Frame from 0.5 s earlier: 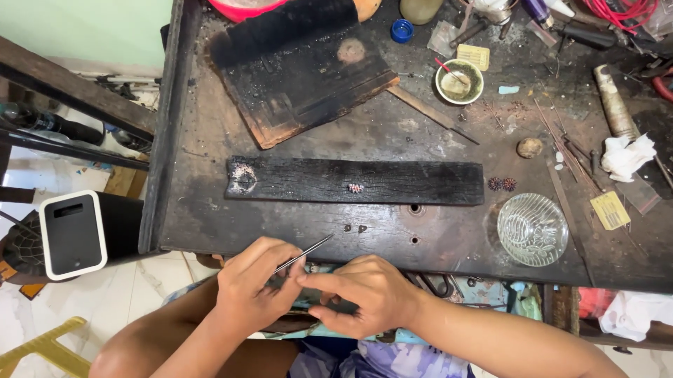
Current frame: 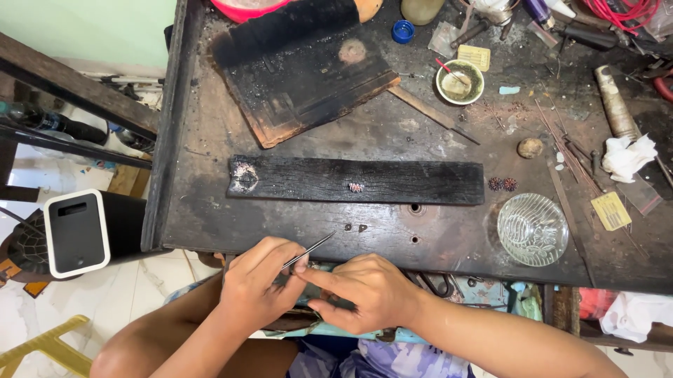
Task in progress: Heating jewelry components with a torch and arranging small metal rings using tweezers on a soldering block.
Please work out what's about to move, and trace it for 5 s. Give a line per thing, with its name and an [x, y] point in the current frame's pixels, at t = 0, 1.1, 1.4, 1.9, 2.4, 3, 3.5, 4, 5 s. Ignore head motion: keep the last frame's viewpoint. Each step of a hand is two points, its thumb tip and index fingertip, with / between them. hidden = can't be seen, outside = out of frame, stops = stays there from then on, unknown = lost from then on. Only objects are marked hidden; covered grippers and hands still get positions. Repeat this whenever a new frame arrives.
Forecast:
metal tweezers: [305, 253] [306, 253] [306, 253] [307, 253] [299, 252] [380, 233] [393, 225] [393, 222] [292, 240]
left hand: [298, 256]/[301, 258] [299, 257]/[302, 259] [301, 258]/[303, 259] [302, 256]/[303, 258] [297, 253]/[298, 255] [377, 234]/[374, 238] [396, 224]/[393, 226] [393, 223]/[393, 224] [288, 237]/[286, 243]
right hand: [313, 299]/[300, 268] [314, 300]/[303, 272] [314, 300]/[303, 271] [316, 300]/[303, 270] [314, 310]/[310, 292] [343, 343]/[353, 318] [347, 317]/[374, 307] [346, 315]/[373, 306] [335, 325]/[362, 311]

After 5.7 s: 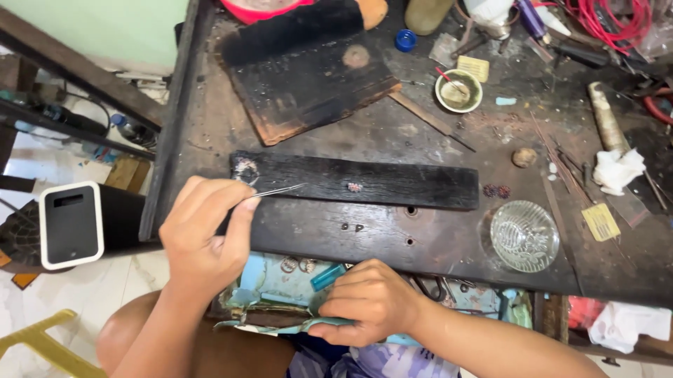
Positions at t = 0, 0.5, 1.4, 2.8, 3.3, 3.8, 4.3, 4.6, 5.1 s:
metal tweezers: [260, 195] [286, 188] [313, 190] [321, 189] [321, 190] [320, 190] [321, 190] [314, 185] [313, 182]
left hand: [247, 194]/[254, 201] [266, 188]/[278, 199] [294, 188]/[307, 193] [299, 190]/[314, 189] [298, 191]/[314, 190] [296, 190]/[314, 191] [295, 190]/[313, 190] [300, 187]/[307, 190] [304, 182]/[310, 185]
right hand: [309, 330]/[327, 314] [310, 324]/[329, 308] [313, 289]/[321, 223] [305, 295]/[318, 211] [304, 295]/[315, 211] [303, 294]/[314, 212] [303, 294]/[315, 211] [304, 296]/[310, 216] [304, 293]/[308, 221]

